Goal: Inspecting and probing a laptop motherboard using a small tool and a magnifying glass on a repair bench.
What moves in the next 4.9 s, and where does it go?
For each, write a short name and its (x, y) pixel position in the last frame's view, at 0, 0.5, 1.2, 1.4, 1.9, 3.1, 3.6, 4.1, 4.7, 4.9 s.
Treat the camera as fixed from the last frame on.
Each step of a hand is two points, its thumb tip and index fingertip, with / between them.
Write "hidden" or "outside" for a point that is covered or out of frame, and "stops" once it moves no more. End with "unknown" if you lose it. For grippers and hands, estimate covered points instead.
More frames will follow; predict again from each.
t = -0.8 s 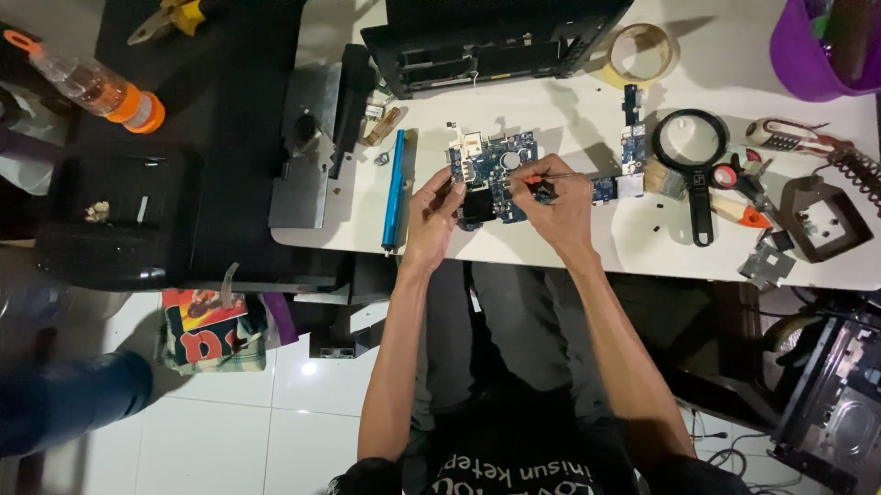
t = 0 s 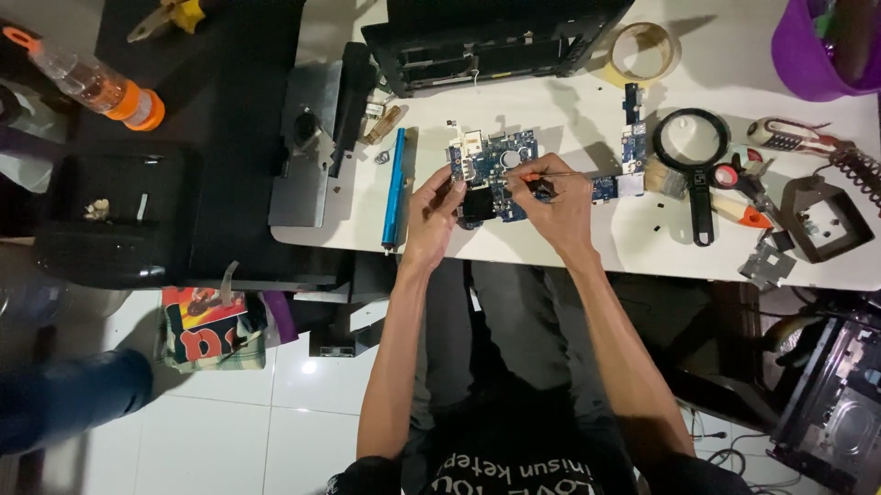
small orange-handled probe tool: (534, 177) (534, 178) (536, 178) (536, 178) (538, 179) (539, 175) (544, 174) (545, 176) (528, 208) (526, 208)
right hand: (513, 179)/(511, 176) (513, 178)/(511, 176) (516, 180)/(514, 177) (516, 183)/(515, 180) (519, 181)/(516, 177) (521, 175)/(522, 172) (525, 175)/(524, 174) (525, 177)/(525, 175) (509, 195)/(512, 188) (507, 197)/(512, 193)

